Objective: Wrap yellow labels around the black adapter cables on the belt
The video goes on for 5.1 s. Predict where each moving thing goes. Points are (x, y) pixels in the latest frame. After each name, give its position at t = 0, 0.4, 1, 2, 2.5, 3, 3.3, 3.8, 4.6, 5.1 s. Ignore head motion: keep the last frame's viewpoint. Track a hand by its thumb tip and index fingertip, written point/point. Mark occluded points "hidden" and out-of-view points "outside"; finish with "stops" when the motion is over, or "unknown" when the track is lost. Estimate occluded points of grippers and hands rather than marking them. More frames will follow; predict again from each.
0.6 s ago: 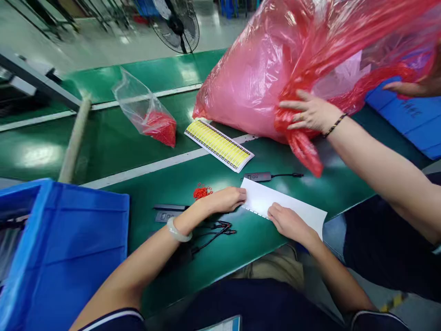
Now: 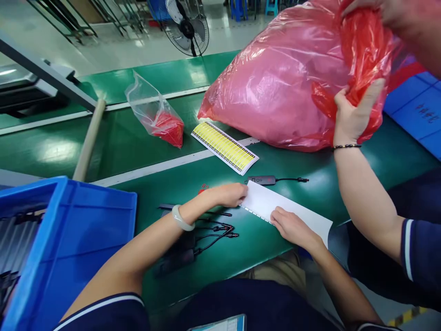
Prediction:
yellow label sheet with white backing: (286, 210) (286, 210) (284, 208) (275, 202) (268, 202) (263, 200) (261, 201) (262, 200) (247, 210) (229, 195)
left hand: (241, 201)/(240, 206) (245, 203)/(242, 208) (263, 214)/(261, 219) (279, 218)/(277, 222) (278, 222)/(276, 226) (281, 220)/(278, 224) (284, 219)/(282, 224) (282, 221)/(284, 222) (231, 215)/(236, 210) (236, 216)/(234, 205)
right hand: (273, 220)/(274, 226) (272, 220)/(272, 225) (283, 225)/(284, 228) (298, 225)/(295, 230) (300, 230)/(299, 235) (306, 228)/(304, 235) (308, 226)/(305, 231) (304, 225)/(301, 230) (273, 230)/(271, 234) (272, 229)/(271, 221)

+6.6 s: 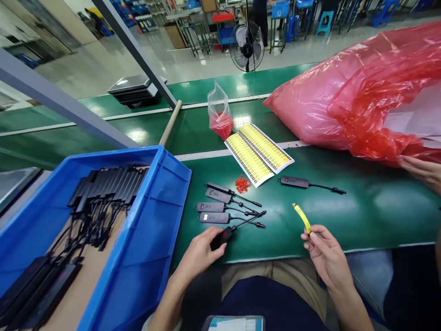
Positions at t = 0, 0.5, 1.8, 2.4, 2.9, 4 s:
black adapter with cable: (220, 240) (280, 257) (287, 243) (296, 240) (297, 237) (287, 252)
yellow label strip: (302, 218) (277, 206) (305, 208) (283, 219) (278, 229) (282, 231)
left hand: (224, 243)/(227, 235) (274, 245)/(285, 258) (281, 227)/(280, 222) (285, 234)/(284, 228) (284, 237)/(289, 234) (284, 244)/(286, 243)
right hand: (312, 233)/(311, 230) (285, 233)/(278, 230) (317, 219)/(317, 213) (290, 220)/(294, 225) (288, 222)/(288, 220) (291, 227)/(291, 226)

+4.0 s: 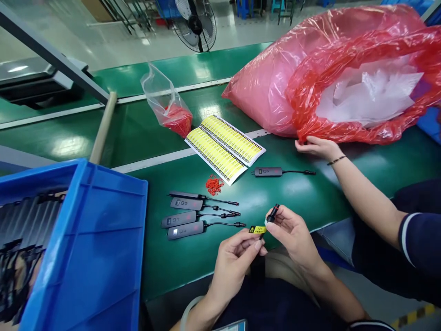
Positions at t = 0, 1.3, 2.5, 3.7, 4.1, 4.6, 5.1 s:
black adapter with cable: (258, 265) (264, 248) (263, 254) (261, 255) (266, 251) (288, 235) (337, 157)
yellow label strip: (258, 230) (265, 237) (264, 244) (262, 244) (263, 244) (317, 209) (339, 197)
left hand: (262, 243)/(264, 241) (254, 245)/(257, 241) (251, 238)/(252, 247) (248, 240)/(249, 248) (258, 244)/(253, 239) (223, 223)/(221, 235) (226, 216)/(225, 220)
right hand: (265, 224)/(267, 222) (273, 230)/(275, 233) (271, 240)/(272, 243) (268, 242)/(270, 234) (271, 245)/(282, 226) (325, 208)/(333, 191) (342, 187)/(329, 190)

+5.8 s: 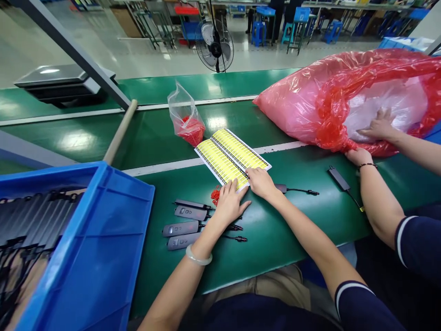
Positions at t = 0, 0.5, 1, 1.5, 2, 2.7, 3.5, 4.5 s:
black adapter with cable: (279, 188) (279, 188) (285, 191) (303, 283) (285, 285) (261, 288) (261, 280) (264, 272)
yellow label strip: hidden (249, 195) (341, 214) (302, 203) (288, 202) (261, 257) (255, 248) (262, 259)
left hand: (249, 202)/(248, 187) (249, 206)/(247, 193) (291, 198)/(292, 196) (291, 241)/(290, 246) (283, 254)/(283, 260) (262, 258)/(261, 243) (262, 261)/(265, 255) (252, 261)/(254, 261)
right hand: (246, 180)/(246, 176) (262, 200)/(253, 195) (342, 225)/(340, 222) (301, 222)/(299, 204) (287, 231)/(287, 207) (270, 255)/(276, 253) (259, 249)/(268, 248) (270, 253)/(272, 254)

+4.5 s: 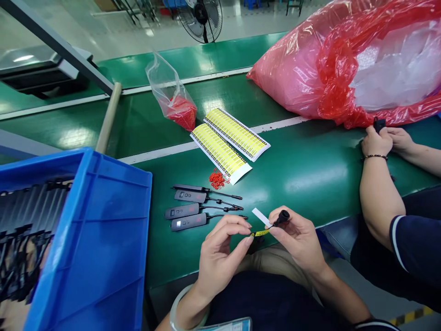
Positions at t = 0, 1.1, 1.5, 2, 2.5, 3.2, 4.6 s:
black adapter with cable: (256, 243) (258, 246) (258, 245) (257, 247) (256, 246) (256, 246) (321, 152)
left hand: (250, 236)/(252, 235) (247, 230)/(248, 235) (249, 227)/(249, 236) (249, 229)/(249, 236) (248, 230)/(248, 238) (247, 229)/(247, 237) (210, 212)/(211, 221)
right hand: (268, 227)/(270, 228) (266, 229)/(270, 233) (267, 231)/(269, 234) (268, 234)/(269, 236) (267, 238)/(270, 239) (267, 236)/(273, 227) (328, 183)/(319, 191)

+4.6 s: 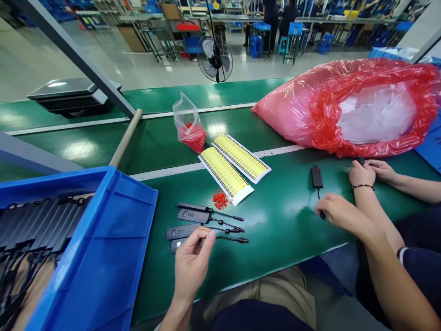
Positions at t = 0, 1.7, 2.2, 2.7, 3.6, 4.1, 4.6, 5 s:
black adapter with cable: (317, 177) hidden hidden (326, 180) stops
black adapter with cable: (181, 246) hidden hidden hidden (226, 279) (242, 280) (240, 292) (239, 290)
yellow label strip: hidden hidden outside (263, 208) (265, 200) (264, 196) (287, 188) (242, 252)
right hand: (325, 207)/(317, 215) outside outside (276, 210)/(274, 206) (262, 233)/(264, 211) (257, 234)/(265, 207) (275, 218)/(279, 199) (252, 251)/(260, 254)

